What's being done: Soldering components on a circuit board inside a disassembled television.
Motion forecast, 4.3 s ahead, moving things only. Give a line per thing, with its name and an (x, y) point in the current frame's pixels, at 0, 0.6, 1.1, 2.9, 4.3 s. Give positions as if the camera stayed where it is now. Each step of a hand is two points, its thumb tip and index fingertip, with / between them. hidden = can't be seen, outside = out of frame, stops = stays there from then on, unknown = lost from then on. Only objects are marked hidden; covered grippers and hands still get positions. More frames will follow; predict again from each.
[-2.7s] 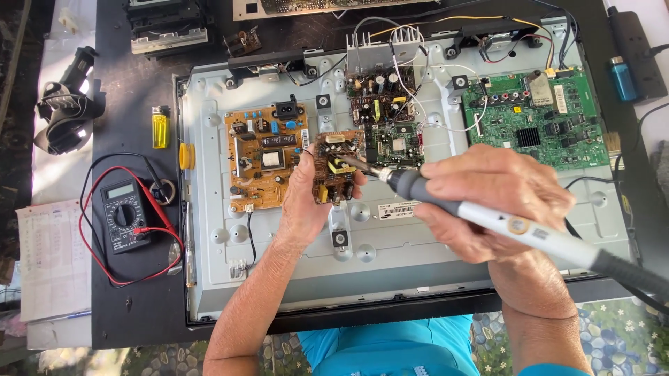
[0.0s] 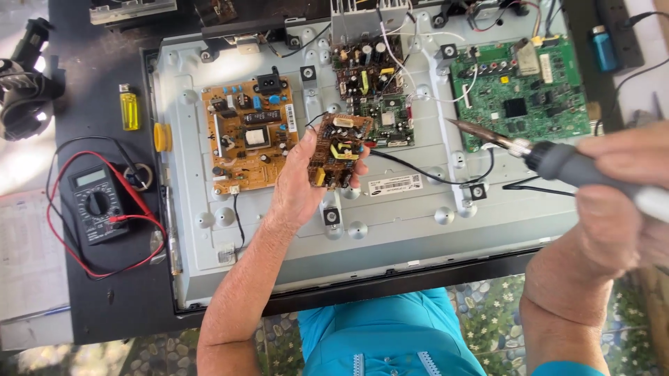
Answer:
white and gray soldering iron: hidden (469, 104) (496, 81) hidden outside
small brown circuit board with yellow transformer: (340, 150) (337, 152) (344, 157) outside outside
left hand: (312, 132)/(351, 129) (312, 131)/(351, 129) (321, 132)/(360, 137) (356, 155)/(383, 161) (359, 158)/(383, 163)

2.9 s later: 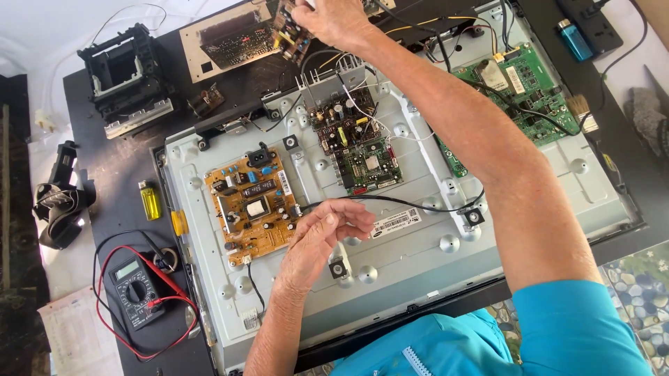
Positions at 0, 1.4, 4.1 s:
small brown circuit board with yellow transformer: (292, 33) (273, 61) (277, 75)
left hand: (336, 214)/(364, 211) (339, 216)/(366, 211) (240, 120)/(222, 149)
right hand: (304, 8)/(306, 13) (276, 30)/(284, 30) unknown

